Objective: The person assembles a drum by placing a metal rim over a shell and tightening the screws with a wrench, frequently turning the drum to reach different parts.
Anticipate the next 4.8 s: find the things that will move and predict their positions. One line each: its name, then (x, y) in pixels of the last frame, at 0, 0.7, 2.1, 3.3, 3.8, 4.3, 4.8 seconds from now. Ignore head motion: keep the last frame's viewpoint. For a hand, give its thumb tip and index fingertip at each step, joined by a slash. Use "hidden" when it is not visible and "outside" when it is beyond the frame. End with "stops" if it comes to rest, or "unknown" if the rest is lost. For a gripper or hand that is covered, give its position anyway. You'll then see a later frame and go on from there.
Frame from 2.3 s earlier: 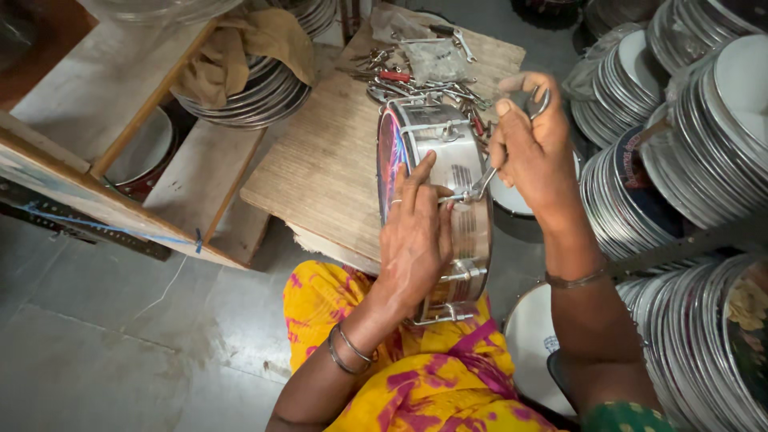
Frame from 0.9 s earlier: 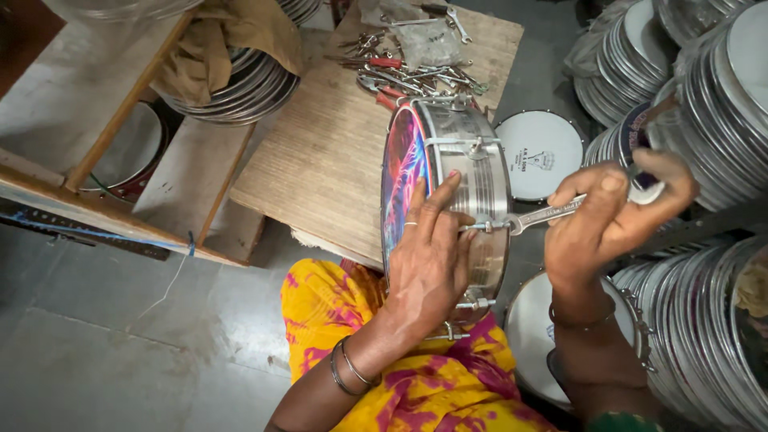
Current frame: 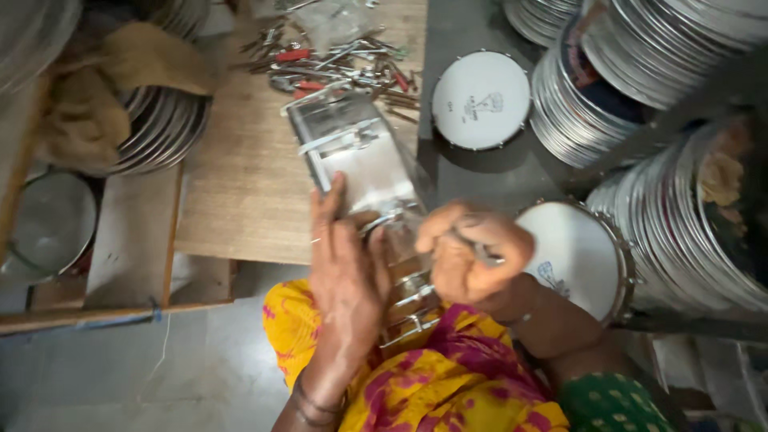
steel snare drum with colorful head: (366, 216) (364, 206) (352, 237) (318, 221) (324, 214) (332, 212) (336, 217)
silver wrench: (454, 238) (401, 241) hidden (428, 137) (421, 208) (417, 202) (407, 163)
left hand: (384, 229)/(368, 215) (359, 263)/(350, 242) (288, 236)/(262, 231) (335, 231)/(320, 222) (356, 228)/(339, 213) (369, 226)/(356, 217) (371, 225)/(359, 215)
right hand: (450, 234)/(473, 213) (379, 240)/(386, 213) (408, 243)/(406, 247) (428, 104)/(431, 68) (432, 195)/(449, 179) (424, 188)/(435, 174) (394, 146)/(384, 119)

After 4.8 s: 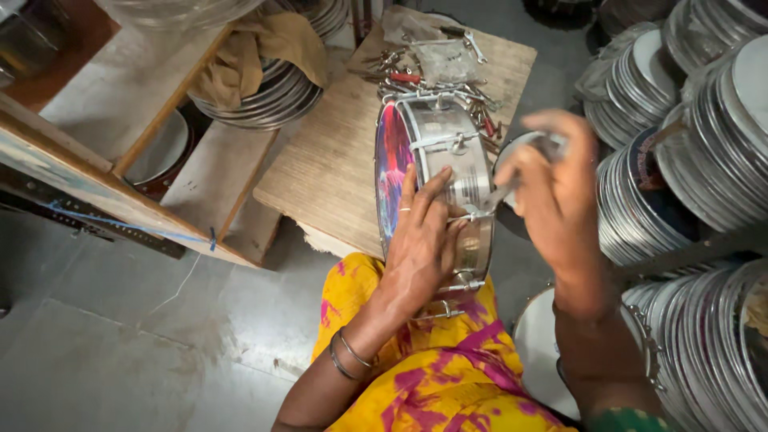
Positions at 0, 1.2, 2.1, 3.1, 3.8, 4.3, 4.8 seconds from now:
steel snare drum with colorful head: (436, 204) (437, 193) (432, 198) (430, 190) (435, 212) (417, 214) (410, 226)
silver wrench: (518, 178) (524, 229) (559, 215) (522, 179) (521, 238) (504, 244) (464, 314)
left hand: (462, 222)/(457, 209) (460, 212)/(455, 196) (456, 217)/(452, 203) (460, 214)/(455, 197) (447, 176)/(434, 142) (387, 193)/(379, 189) (391, 208)/(383, 201)
right hand: (513, 160)/(514, 135) (531, 233)/(555, 222) (573, 199)/(600, 191) (525, 156)/(539, 149) (522, 227)/(543, 219) (504, 204)/(501, 198) (446, 279)/(455, 292)

